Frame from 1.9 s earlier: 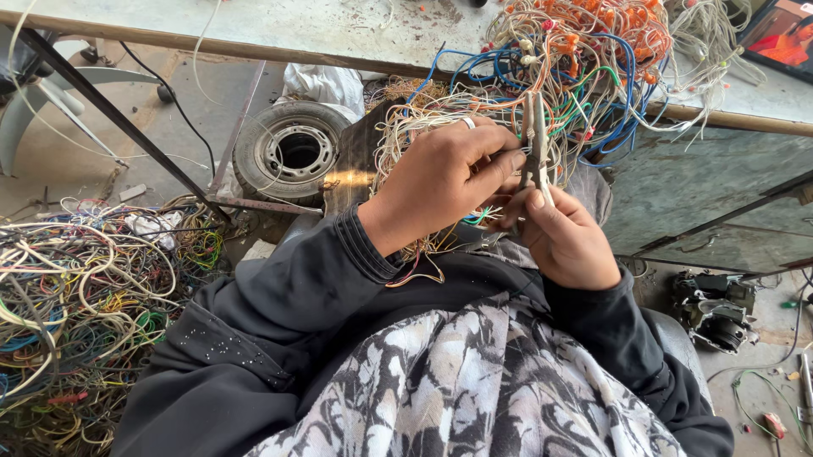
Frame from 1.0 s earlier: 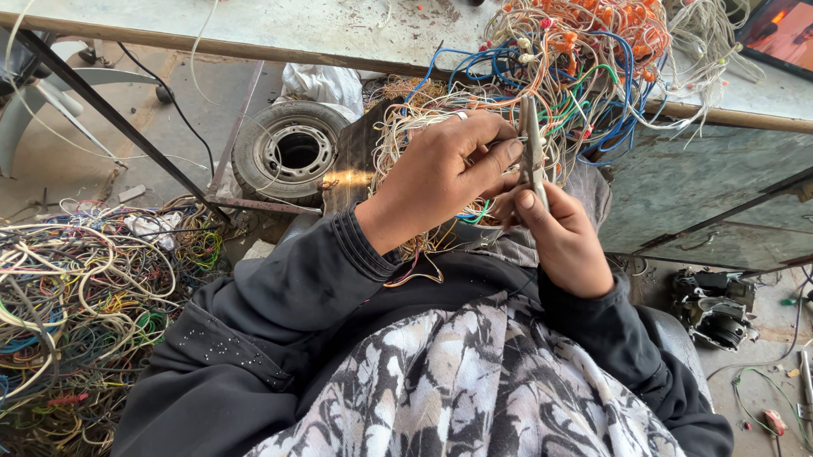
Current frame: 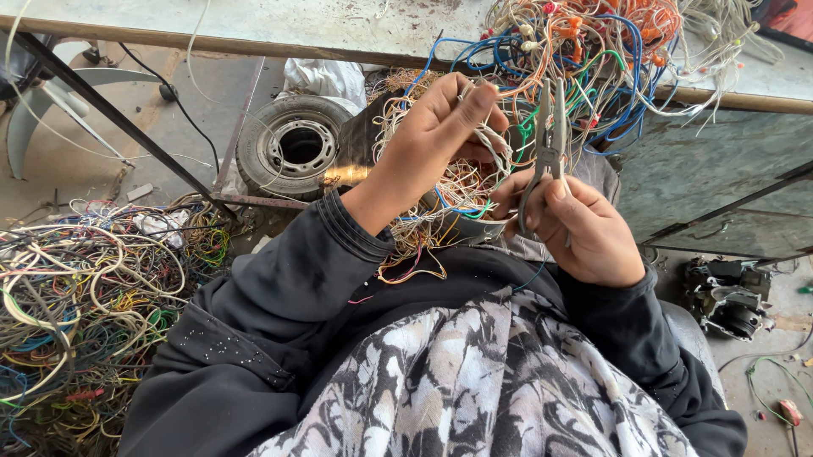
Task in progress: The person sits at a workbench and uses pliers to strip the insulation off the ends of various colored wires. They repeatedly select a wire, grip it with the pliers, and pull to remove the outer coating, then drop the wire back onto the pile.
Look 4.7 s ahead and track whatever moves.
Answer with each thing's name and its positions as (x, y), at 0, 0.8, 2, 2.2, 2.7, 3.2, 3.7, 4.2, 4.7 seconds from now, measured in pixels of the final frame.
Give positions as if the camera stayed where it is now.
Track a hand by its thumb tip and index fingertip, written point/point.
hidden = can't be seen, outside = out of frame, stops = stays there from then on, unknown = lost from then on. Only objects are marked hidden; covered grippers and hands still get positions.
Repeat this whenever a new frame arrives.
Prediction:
metal long-nose pliers: (549, 155) (538, 158) (531, 154) (533, 154) (528, 160) (520, 162) (542, 141) (540, 159) (706, 203)
bunch of white wires: (493, 152) (482, 137) (491, 173) (492, 174) (490, 180) (486, 180) (500, 143) (502, 174) (582, 182)
left hand: (478, 96)/(484, 113) (483, 99)/(475, 76) (515, 159)/(505, 123) (519, 157)/(507, 122) (513, 160)/(523, 113) (505, 154)/(525, 121) (485, 124)/(510, 104) (525, 141)/(534, 92) (499, 225)/(511, 218)
right hand: (561, 188)/(536, 216) (531, 191)/(529, 201) (529, 185)/(510, 193) (525, 186)/(517, 200) (537, 181)/(508, 200) (544, 180)/(543, 226) (553, 172)/(530, 202) (530, 217)/(503, 211) (721, 183)/(685, 178)

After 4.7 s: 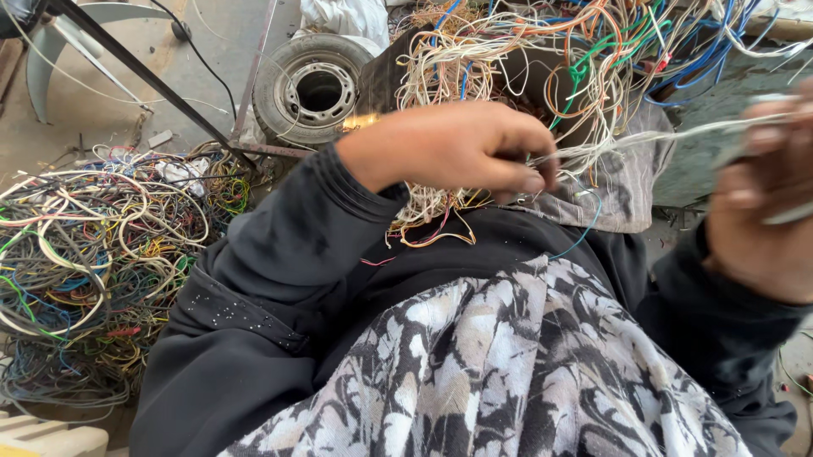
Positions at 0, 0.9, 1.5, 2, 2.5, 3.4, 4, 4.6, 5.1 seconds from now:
metal long-nose pliers: (790, 165) (641, 104) (608, 112) (599, 115) (601, 114) (643, 92) hidden hidden (673, 102)
bunch of white wires: (635, 140) (541, 180) (495, 198) (486, 154) (498, 165) (563, 179) (662, 146) (678, 167) (553, 186)
left hand: (532, 190)/(546, 182) (529, 131)/(531, 112) (468, 179)/(461, 153) (441, 145)/(448, 137) (484, 156)/(495, 91) (491, 210)/(509, 158) (455, 185)/(454, 164) (500, 187)/(505, 174) (517, 175)/(527, 151)
right hand: outside/(767, 134) (602, 174)/(576, 152) (572, 181)/(549, 167) (565, 187)/(543, 169) (563, 195)/(537, 164) (604, 145)/(580, 131) outside/(812, 134) outside/(798, 134) (628, 170)/(588, 155)

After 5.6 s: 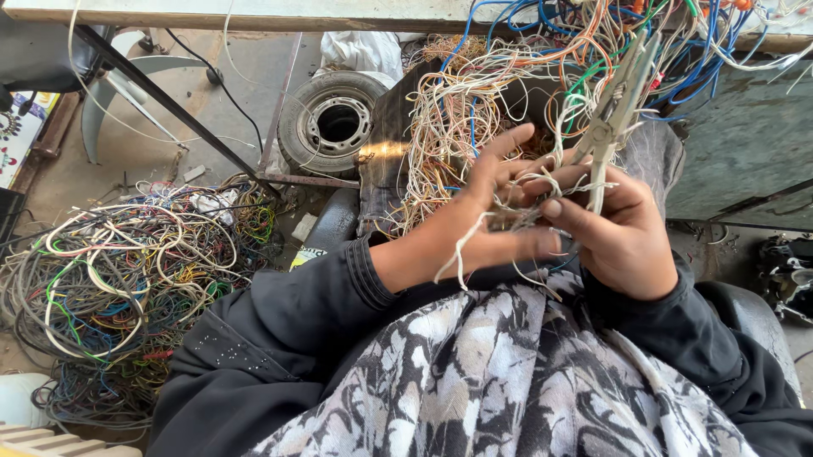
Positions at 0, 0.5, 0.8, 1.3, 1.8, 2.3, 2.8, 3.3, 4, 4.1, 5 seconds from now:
metal long-nose pliers: (605, 132) (664, 128) (713, 115) (606, 147) (627, 149) outside outside outside outside outside outside
bunch of white wires: (523, 203) (509, 156) (461, 121) (426, 120) (484, 156) (521, 227) (552, 233) hidden hidden hidden hidden
tangle of white, green and orange wires: (502, 108) (502, 108) (502, 108) (502, 108) (502, 108) (502, 108) (502, 108) (502, 108) (502, 108) (502, 108) (568, 123)
left hand: (546, 241)/(525, 128) (498, 183)/(527, 142) (463, 129)/(498, 115) (425, 108)/(452, 91) (488, 195)/(493, 148) (494, 242)/(536, 204) (519, 217)/(570, 196) (596, 229)/(593, 228) (615, 227)/(625, 225) (611, 202)/(632, 197) (583, 34)/(593, 23)
right hand: (553, 206)/(543, 184) (615, 175)/(607, 168) (653, 155)/(639, 148) (576, 203)/(559, 190) (596, 197)/(580, 189) (789, 138)/(739, 133) (770, 131)/(745, 135) outside/(762, 149) outside/(757, 148) outside/(764, 145) outside/(787, 127)

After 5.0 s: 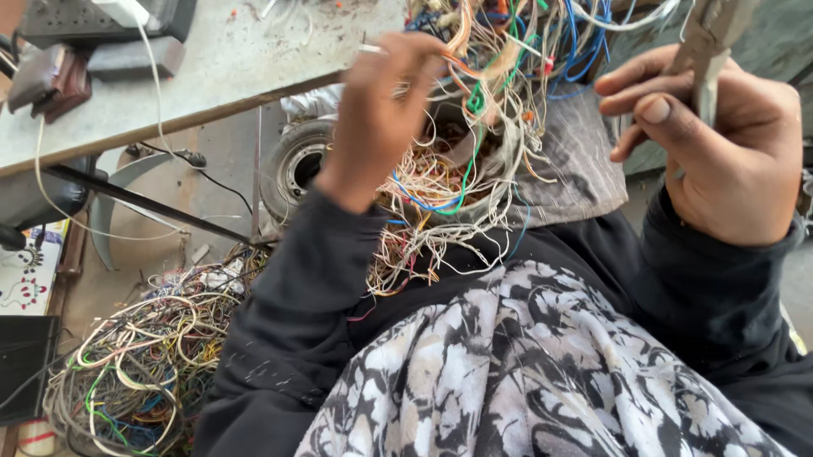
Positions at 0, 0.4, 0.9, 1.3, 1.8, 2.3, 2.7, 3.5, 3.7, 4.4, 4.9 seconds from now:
metal long-nose pliers: (706, 48) (673, 50) (666, 56) (664, 49) (683, 42) (721, 39) (669, 50) (654, 55) (647, 62) (451, 135) (433, 150)
short orange and white wire pair with connector: hidden hidden hidden hidden hidden hidden (541, 157) (541, 157) (541, 157) (307, 113) (277, 120)
tangle of white, green and orange wires: (464, 140) (433, 149) (453, 133) (453, 135) (441, 118) (478, 111) (444, 113) (441, 110) (446, 107) (404, 119) (404, 119)
left hand: (439, 64)/(444, 52) (380, 227)/(395, 221) (482, 55)/(439, 36) outside (547, 154)/(548, 140) (542, 91)/(555, 84) (442, 139)/(442, 117) (485, 134)/(488, 132) (497, 123)/(497, 128) (378, 88)/(384, 71) (361, 92)/(366, 71)
right hand: (655, 96)/(631, 104) (626, 109)/(607, 108) (621, 106)/(600, 108) (622, 102)/(602, 104) (633, 92)/(615, 89) (665, 86)/(640, 85) (623, 98)/(603, 109) (612, 105)/(591, 112) (609, 111)/(586, 115) (465, 192)/(436, 182) (459, 192)/(426, 183)

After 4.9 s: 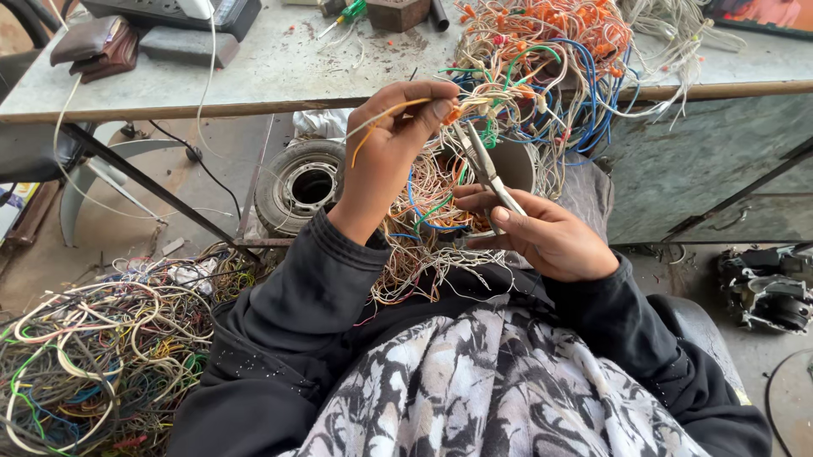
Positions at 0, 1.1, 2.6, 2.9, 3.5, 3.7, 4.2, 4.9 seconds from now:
metal long-nose pliers: (484, 170) (486, 169) (493, 170) (488, 164) (484, 172) (484, 173) (487, 170) (500, 162)
short orange and white wire pair with connector: (394, 110) (418, 171) (436, 154) (445, 136) (438, 105) (446, 122) hidden hidden
left hand: (443, 108)/(449, 92) (464, 167)/(469, 153) (479, 182)/(471, 173) (467, 168)/(461, 152) (453, 156)/(449, 132) (461, 170)/(448, 131) (463, 174)/(462, 131) (463, 170)/(466, 129)
right hand: (501, 209)/(468, 199) (498, 206)/(469, 210) (493, 194)/(497, 217) (496, 196)/(475, 203) (498, 203)/(471, 205) (496, 203)/(468, 201) (494, 198)/(494, 222) (513, 181)/(502, 218)

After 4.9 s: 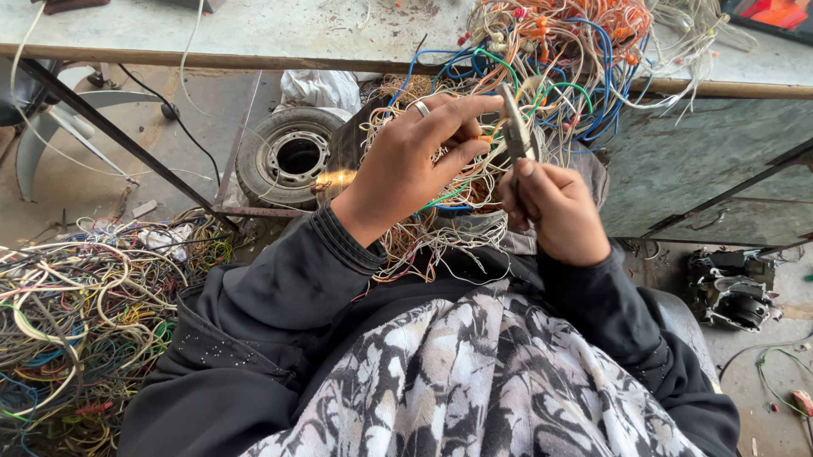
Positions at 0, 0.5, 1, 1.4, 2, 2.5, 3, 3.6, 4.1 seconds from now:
metal long-nose pliers: (517, 140) (508, 153) (506, 148) (522, 140) (528, 148) (500, 169) (617, 131) (581, 112) (535, 134)
tangle of white, green and orange wires: (476, 127) (476, 127) (476, 127) (476, 127) (481, 136) (500, 139) (488, 137) (483, 125) (501, 145)
left hand: (485, 145)/(498, 98) (485, 145)/(475, 130) (493, 153)/(484, 137) (488, 151)/(481, 142) (470, 137)/(481, 124) (477, 129)/(487, 119) (479, 146)/(487, 109) (459, 136)/(496, 95) (483, 161)/(523, 105)
right hand: (529, 161)/(513, 200) (525, 179)/(497, 199) (508, 176)/(500, 194) (532, 167)/(513, 201) (542, 183)/(531, 215) (532, 187)/(509, 239) (644, 151)/(596, 211) (554, 155)/(547, 158) (504, 180)/(499, 167)

